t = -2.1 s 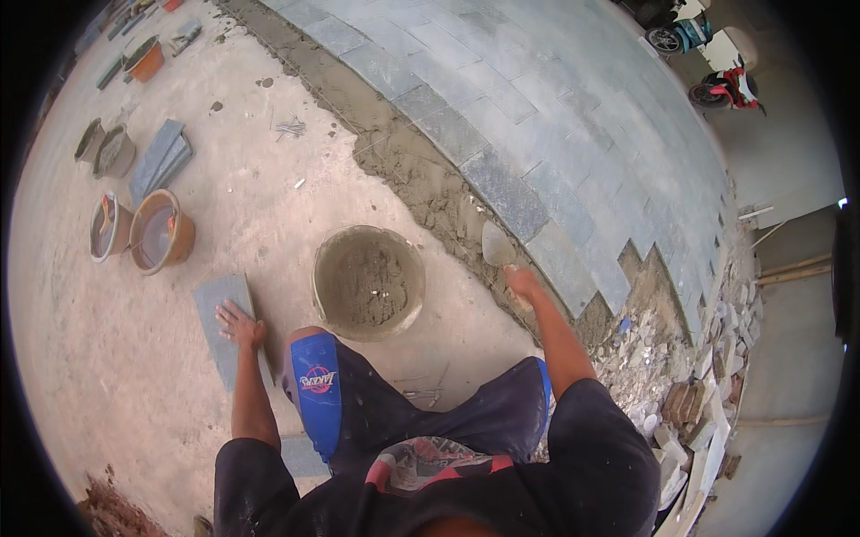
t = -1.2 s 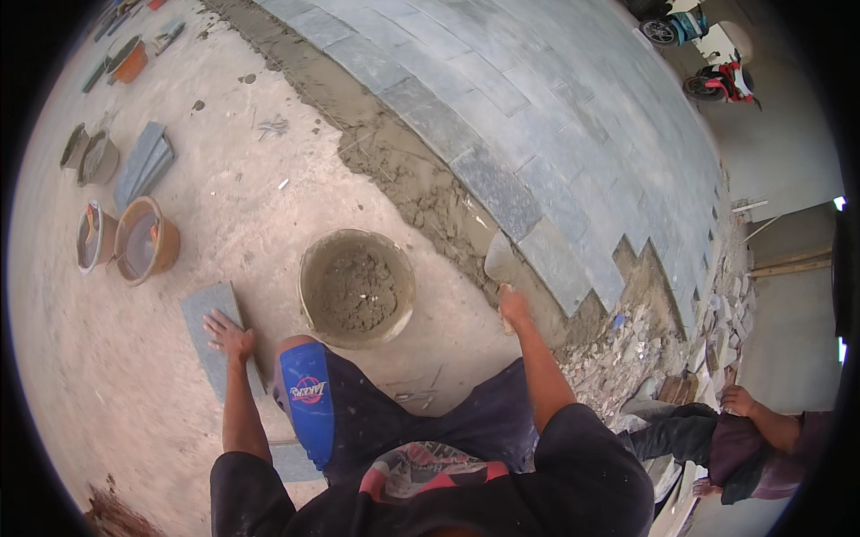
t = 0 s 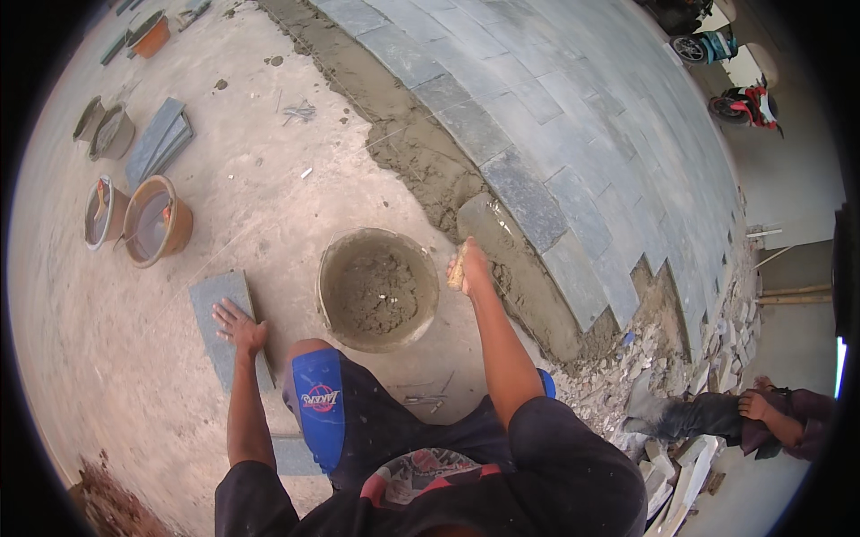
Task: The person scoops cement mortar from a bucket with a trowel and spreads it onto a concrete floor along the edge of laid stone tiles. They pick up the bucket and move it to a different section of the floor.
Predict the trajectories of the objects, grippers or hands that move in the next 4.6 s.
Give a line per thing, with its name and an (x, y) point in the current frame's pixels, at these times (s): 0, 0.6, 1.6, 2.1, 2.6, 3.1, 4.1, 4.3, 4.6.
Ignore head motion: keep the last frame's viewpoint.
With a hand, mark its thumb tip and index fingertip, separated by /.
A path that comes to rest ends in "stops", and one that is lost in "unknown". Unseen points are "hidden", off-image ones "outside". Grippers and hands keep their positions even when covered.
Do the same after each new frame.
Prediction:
pointed steel trowel with wooden handle: (470, 228) (469, 215) (525, 277) (516, 262) (528, 286) (507, 296) (500, 274) (489, 258) (456, 210)
cement-coated mortar bucket: (378, 290) (378, 290) (378, 290) (378, 290) (378, 290) (378, 290) (381, 286) (367, 264) (353, 245)
left hand: (263, 327)/(221, 301) (264, 327)/(221, 300) (265, 319)/(223, 294) (269, 363)/(269, 358) (292, 430)/(301, 421) (299, 494)/(315, 478) (348, 251)/(344, 262) (348, 217)/(346, 234) (335, 198)/(331, 216)
right hand: (471, 236)/(458, 248) (473, 235)/(485, 235) (527, 292)/(524, 308) (520, 275)/(516, 291) (536, 299)/(530, 308) (503, 302)/(490, 310) (502, 279)/(484, 286) (487, 266)/(468, 271) (457, 219)/(441, 227)

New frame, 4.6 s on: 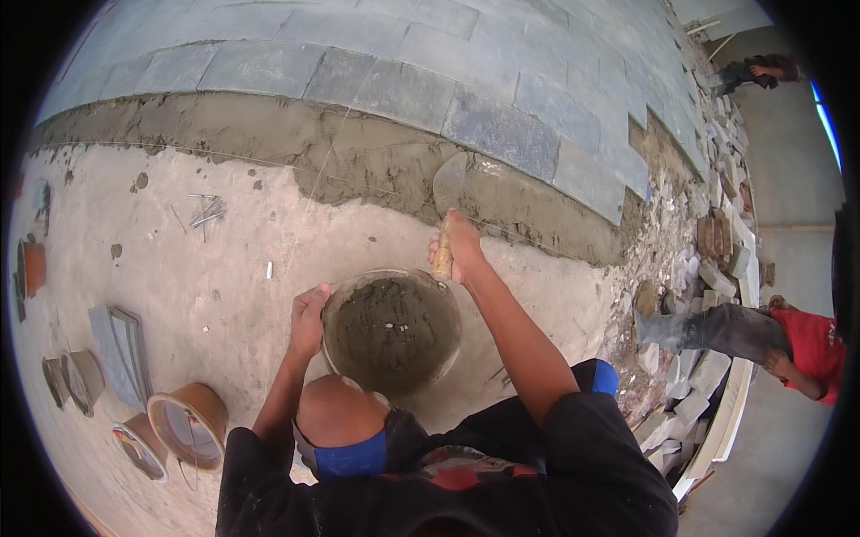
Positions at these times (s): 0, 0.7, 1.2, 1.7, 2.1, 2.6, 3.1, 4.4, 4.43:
pointed steel trowel with wooden handle: (449, 199) (444, 198) (466, 296) (418, 334) (408, 354) (428, 315) (461, 188) (447, 202) (439, 199)
cement-coated mortar bucket: (391, 332) (397, 333) (402, 322) (399, 321) (387, 316) (367, 308) (355, 311) stops
left hand: (326, 288)/(338, 307) (340, 285)/(343, 302) (379, 284)/(366, 293) (379, 282)/(363, 290) (357, 275)/(341, 289) (310, 263)/(317, 283) (282, 290)/(299, 297) (277, 289)/(287, 309) (276, 290)/(287, 310)
right hand: (455, 208)/(444, 225) (457, 243)/(465, 243) (489, 335)/(494, 316) (440, 360)/(442, 344) (428, 379)/(434, 371) (470, 348)/(472, 345) (469, 220)/(482, 196) (452, 214)/(444, 227) (444, 211)/(434, 224)

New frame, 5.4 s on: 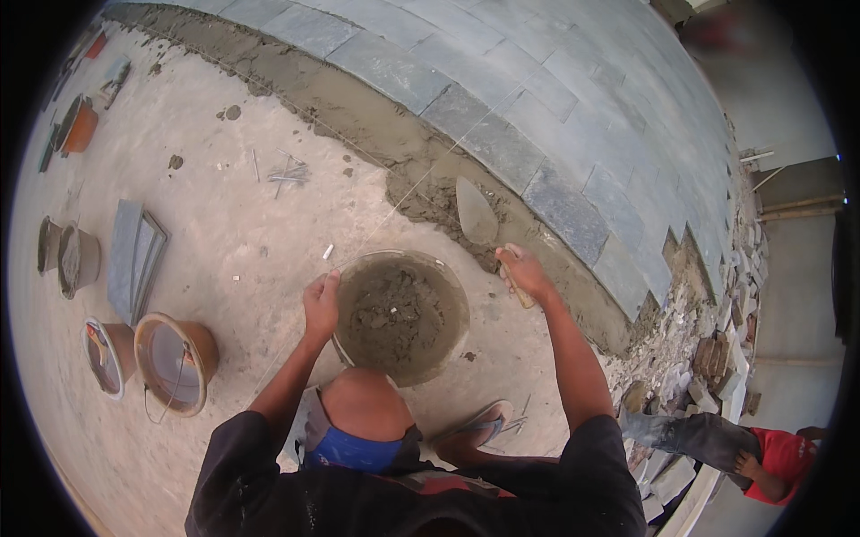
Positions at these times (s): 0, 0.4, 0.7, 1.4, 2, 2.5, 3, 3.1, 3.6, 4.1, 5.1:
pointed steel trowel with wooden handle: (482, 226) (459, 208) (495, 214) (489, 254) (421, 321) (419, 344) (447, 326) (458, 303) (495, 171) (452, 162) (449, 167)
cement-coated mortar bucket: (399, 317) (398, 318) (400, 319) (410, 320) (426, 321) (430, 320) (405, 319) stops
left hand: (333, 273)/(332, 296) (332, 273)/(332, 296) (334, 273)/(334, 296) (351, 278)/(350, 296) (389, 278)/(380, 293) (394, 275)/(380, 289) (342, 279)/(351, 293) (336, 283)/(349, 294) (330, 287)/(344, 295) (331, 286)/(345, 300) (331, 287)/(340, 306)
right hand: (498, 251)/(500, 261) (477, 224)/(483, 228) (513, 235)/(521, 232) (530, 297)/(536, 274) (447, 355)/(446, 342) (441, 373)/(447, 352) (486, 360)/(484, 348) (496, 341)/(491, 330) (498, 209)/(508, 191) (467, 187)/(471, 183) (463, 186)/(474, 179)

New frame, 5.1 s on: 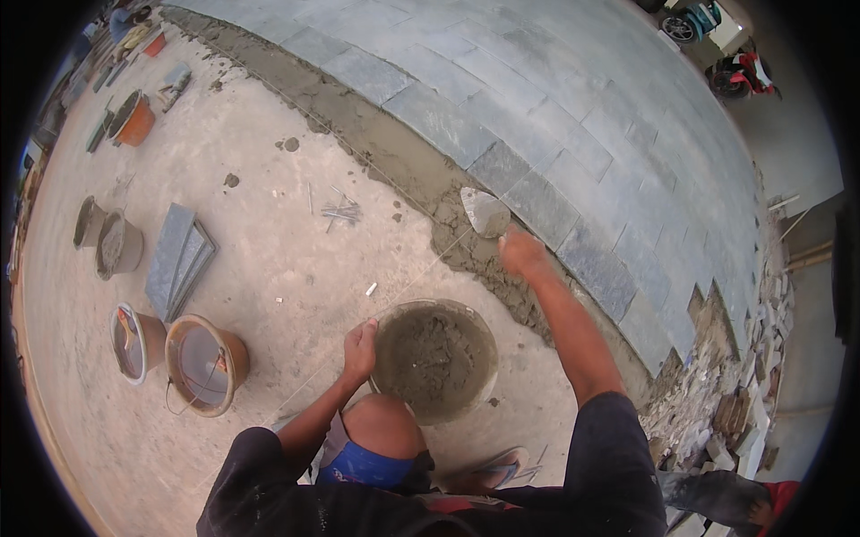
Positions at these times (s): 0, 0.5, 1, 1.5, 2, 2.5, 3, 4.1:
pointed steel trowel with wooden handle: (490, 220) (496, 226) (536, 259) (643, 336) (618, 356) (539, 203) (515, 174) (322, 154)
cement-coated mortar bucket: (433, 360) (438, 359) (452, 355) (234, 380) hidden hidden hidden outside
left hand: (371, 321)/(377, 340) (376, 322)/(389, 336) (416, 307)/(412, 334) (72, 243)/(120, 331) unknown
right hand: (503, 240)/(512, 233) (502, 241)/(509, 256) (551, 282)/(552, 291) (658, 358)/(654, 371) (614, 372)/(613, 393) (533, 208)/(542, 244) (507, 176)/(513, 206) (271, 166)/(276, 200)

